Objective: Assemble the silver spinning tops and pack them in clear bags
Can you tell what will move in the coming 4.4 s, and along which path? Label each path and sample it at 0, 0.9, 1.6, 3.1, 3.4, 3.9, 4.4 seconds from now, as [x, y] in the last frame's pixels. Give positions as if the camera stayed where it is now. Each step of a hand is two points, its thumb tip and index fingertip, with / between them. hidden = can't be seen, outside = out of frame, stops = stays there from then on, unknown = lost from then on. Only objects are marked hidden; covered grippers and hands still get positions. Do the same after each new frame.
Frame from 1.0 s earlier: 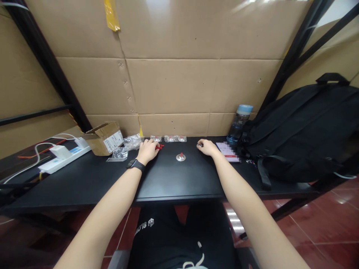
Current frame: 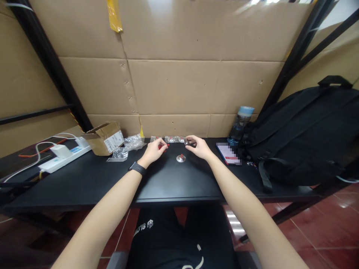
silver spinning top disc: [187, 142] [176, 147] [175, 146] [175, 149] [176, 150] [179, 156] [179, 157]
small red stem: [167, 146] [174, 150] [174, 149] [174, 149] [175, 150] [178, 155] hidden
left hand: [167, 146]/[166, 148] [175, 150]/[175, 149] [174, 149]/[175, 149] [176, 150]/[175, 151] [174, 148]/[174, 149] [178, 158]/[178, 157] [175, 157]/[176, 158]
right hand: [187, 147]/[185, 139] [177, 155]/[175, 145] [175, 156]/[174, 146] [178, 151]/[178, 152] [178, 152]/[179, 154] stops

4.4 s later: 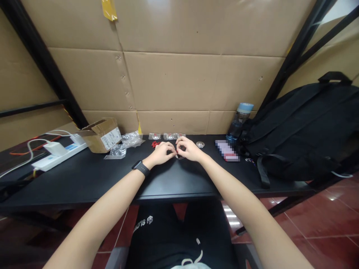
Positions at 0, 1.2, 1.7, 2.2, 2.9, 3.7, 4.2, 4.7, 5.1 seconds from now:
silver spinning top with red stem: hidden [180, 155] [179, 147] [177, 145] [174, 146] [180, 148] [180, 149] [185, 144] [195, 141]
silver spinning top disc: [178, 154] [170, 156] [171, 147] [173, 146] [173, 146] [177, 147] [178, 149] [182, 144] [192, 140]
small red stem: hidden hidden [170, 144] [171, 145] [172, 146] [172, 148] [174, 151] [178, 145] hidden
small clear plastic bag: [116, 152] [116, 152] [116, 152] [116, 152] [116, 152] [116, 152] [142, 152] [167, 151] [186, 150]
left hand: [174, 154]/[176, 156] [170, 153]/[170, 155] [170, 145]/[170, 147] [174, 146]/[174, 146] [171, 148]/[173, 147] [153, 145]/[153, 144] unknown
right hand: [178, 151]/[179, 153] [182, 154]/[181, 155] [180, 146]/[180, 148] [177, 144]/[178, 145] [173, 152]/[173, 142] [176, 153]/[173, 144] [179, 155]/[172, 146] [183, 149]/[177, 139] [191, 146]/[189, 136]

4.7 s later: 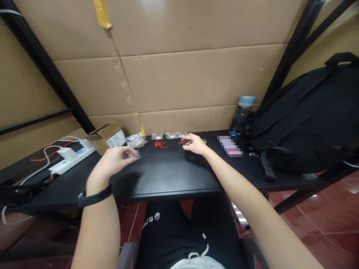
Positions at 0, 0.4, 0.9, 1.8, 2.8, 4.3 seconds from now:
silver spinning top with red stem: [186, 142] [196, 139] [192, 147] [192, 150] [188, 151] [184, 147]
silver spinning top disc: [183, 142] [193, 138] [191, 147] [191, 151] [186, 152] [182, 147]
small clear plastic bag: [167, 150] [186, 148] [181, 146] [181, 148] [178, 147] [180, 146]
right hand: [184, 148]/[179, 138] [193, 144]/[191, 134] [192, 152]/[191, 147] [194, 156]/[194, 151] [191, 154]/[190, 151] [186, 148]/[186, 143]

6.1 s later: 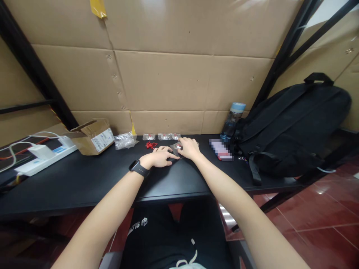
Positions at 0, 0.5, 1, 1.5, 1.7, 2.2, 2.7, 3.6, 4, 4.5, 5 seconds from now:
silver spinning top with red stem: hidden [179, 148] [178, 144] [179, 147] [178, 150] [178, 150] [177, 147] [182, 139] [189, 137] [186, 136] [186, 136]
small clear plastic bag: [176, 148] [180, 150] [178, 144] [179, 147] [178, 150] [178, 150] [176, 147] [181, 139] [189, 137] [185, 136] [186, 136]
left hand: [171, 164]/[179, 160] [173, 156]/[177, 150] [172, 147]/[172, 148] [171, 147]/[171, 140] [171, 149]/[175, 145] [177, 154]/[178, 150] [173, 149]/[173, 149] [172, 146]/[172, 147] [174, 154]/[175, 154] [170, 151]/[173, 150] [153, 148]/[154, 146]
right hand: [179, 149]/[179, 142] [189, 148]/[185, 145] [184, 147]/[185, 147] [186, 149]/[186, 142] [186, 152]/[181, 147] [183, 153]/[180, 150] [180, 150]/[180, 148] [182, 141]/[189, 139] [194, 139]/[195, 133] [188, 137]/[193, 133] [195, 147]/[193, 141]

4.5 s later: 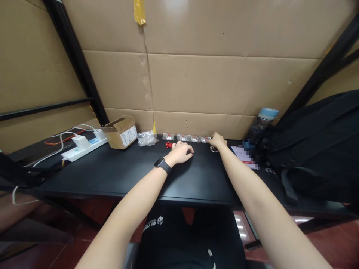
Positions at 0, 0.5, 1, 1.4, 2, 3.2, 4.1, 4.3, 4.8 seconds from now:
silver spinning top disc: [214, 149] [214, 147] [213, 146] [199, 146] [196, 144] [194, 146] [195, 155] [195, 155] [197, 157]
small red stem: hidden hidden [178, 148] [186, 146] [194, 147] [192, 147] [197, 151] [196, 153] [199, 155]
left hand: [190, 154]/[192, 153] [173, 149]/[173, 146] [177, 147]/[177, 149] [187, 147]/[185, 147] [193, 146]/[194, 147] [192, 147]/[192, 147] [192, 148]/[194, 147] [192, 152]/[194, 153] [169, 148]/[171, 146]
right hand: [207, 140]/[212, 138] [214, 152]/[213, 146] [213, 150]/[212, 144] [200, 152]/[200, 144] [198, 151]/[196, 141] [196, 150]/[196, 145] [197, 150]/[198, 153] [198, 150]/[198, 153] [204, 148]/[203, 148]

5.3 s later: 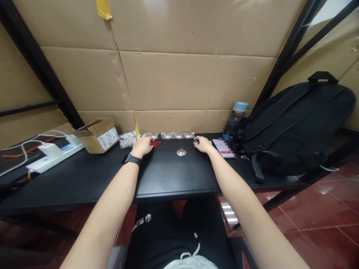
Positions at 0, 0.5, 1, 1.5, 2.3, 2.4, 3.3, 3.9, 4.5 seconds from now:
silver spinning top disc: [196, 142] [196, 142] [195, 141] [192, 140] [176, 138] stops
small red stem: hidden hidden hidden [166, 147] [174, 138] [174, 138] [175, 141] stops
left hand: [152, 146]/[154, 142] [161, 147]/[163, 145] [162, 146]/[168, 144] [166, 146]/[166, 148] [174, 139]/[175, 140] [174, 139]/[175, 140] [175, 141]/[175, 142] [175, 142]/[175, 143] [173, 140]/[175, 137]
right hand: [196, 144]/[194, 140] [196, 145]/[194, 141] [195, 144]/[193, 141] [191, 143]/[189, 140] [176, 145]/[177, 136] [176, 146]/[177, 136] [176, 146]/[178, 136] [176, 146]/[179, 140] [178, 143]/[179, 145]

